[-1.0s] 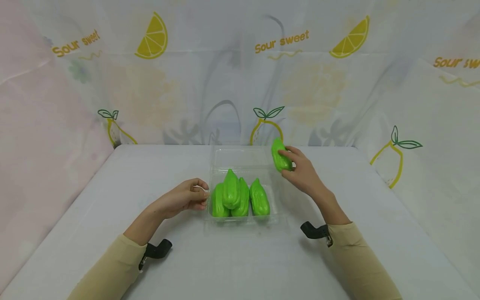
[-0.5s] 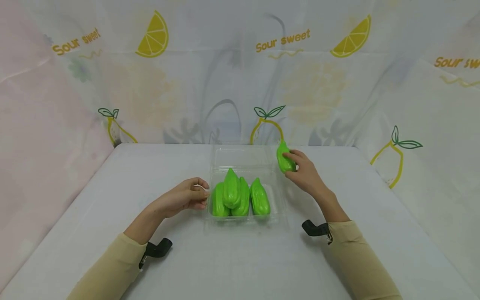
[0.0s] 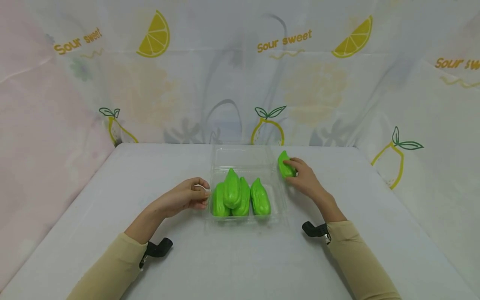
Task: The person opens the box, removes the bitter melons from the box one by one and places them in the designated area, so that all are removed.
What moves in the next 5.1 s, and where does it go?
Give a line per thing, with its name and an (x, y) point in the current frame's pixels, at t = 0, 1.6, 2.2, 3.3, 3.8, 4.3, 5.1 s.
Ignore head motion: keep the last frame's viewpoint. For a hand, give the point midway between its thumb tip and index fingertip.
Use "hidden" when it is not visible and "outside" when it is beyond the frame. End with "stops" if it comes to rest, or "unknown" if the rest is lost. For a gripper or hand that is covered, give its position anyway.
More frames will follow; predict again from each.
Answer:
right hand: (284, 170) (283, 165) (270, 164) (234, 186) (227, 192) (222, 197) (227, 197)

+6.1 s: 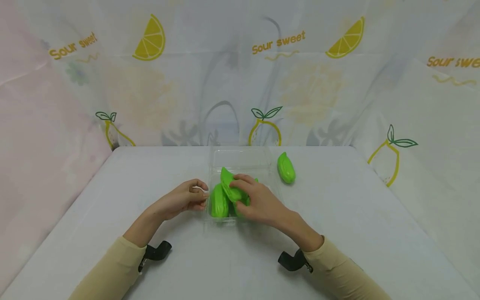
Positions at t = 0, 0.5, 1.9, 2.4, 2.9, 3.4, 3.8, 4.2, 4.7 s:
green bitter melon: (231, 186) (237, 179) (265, 161) (277, 156) (288, 152) (298, 154) (301, 159) (301, 163) (300, 165)
right hand: (229, 195) (236, 189) (262, 169) (274, 162) (285, 158) (295, 159) (299, 163) (299, 167) (297, 169)

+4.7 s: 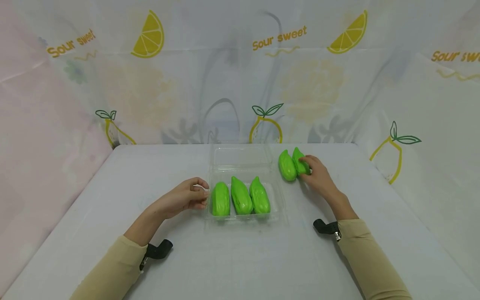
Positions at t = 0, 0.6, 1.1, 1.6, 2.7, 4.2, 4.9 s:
right hand: (298, 167) (298, 166) (300, 163) (295, 160) (273, 168) (249, 200) (250, 200)

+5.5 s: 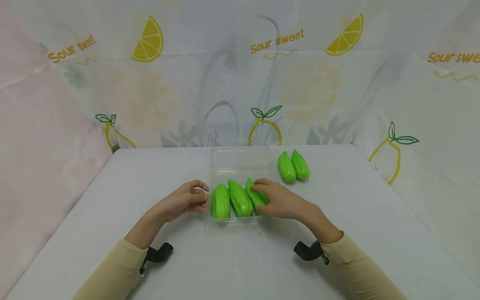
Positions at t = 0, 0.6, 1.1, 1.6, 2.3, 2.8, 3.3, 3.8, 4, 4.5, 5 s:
green bitter melon: (257, 196) (258, 192) (259, 189) (262, 182) (271, 171) (280, 164) (290, 157) (300, 151) (303, 150) (312, 151) (315, 156)
right hand: (250, 199) (251, 195) (252, 192) (255, 186) (264, 176) (273, 168) (284, 161) (297, 155) (299, 155) (307, 154) (311, 158)

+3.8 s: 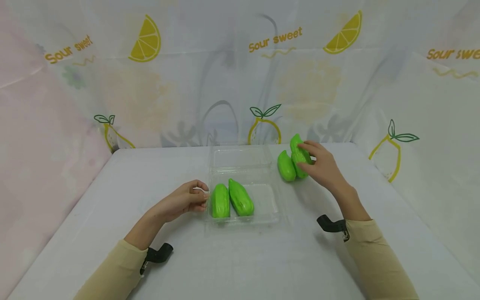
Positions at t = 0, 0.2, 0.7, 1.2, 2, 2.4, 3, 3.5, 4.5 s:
green bitter melon: (299, 150) (303, 149) (311, 149) (314, 155) (315, 164) stops
right hand: (296, 154) (298, 154) (307, 153) (311, 157) (310, 164) (308, 164) (311, 163) (306, 158) (256, 182)

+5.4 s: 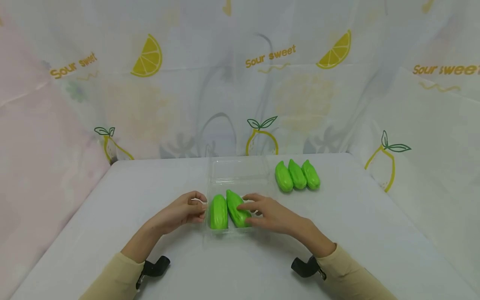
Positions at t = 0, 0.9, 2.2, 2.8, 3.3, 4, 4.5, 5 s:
green bitter melon: (239, 209) (239, 209) (243, 203) (250, 193) (255, 187) (264, 179) (279, 170) (295, 162)
right hand: (237, 216) (233, 218) (240, 207) (247, 198) (253, 191) (262, 183) (276, 174) (293, 166)

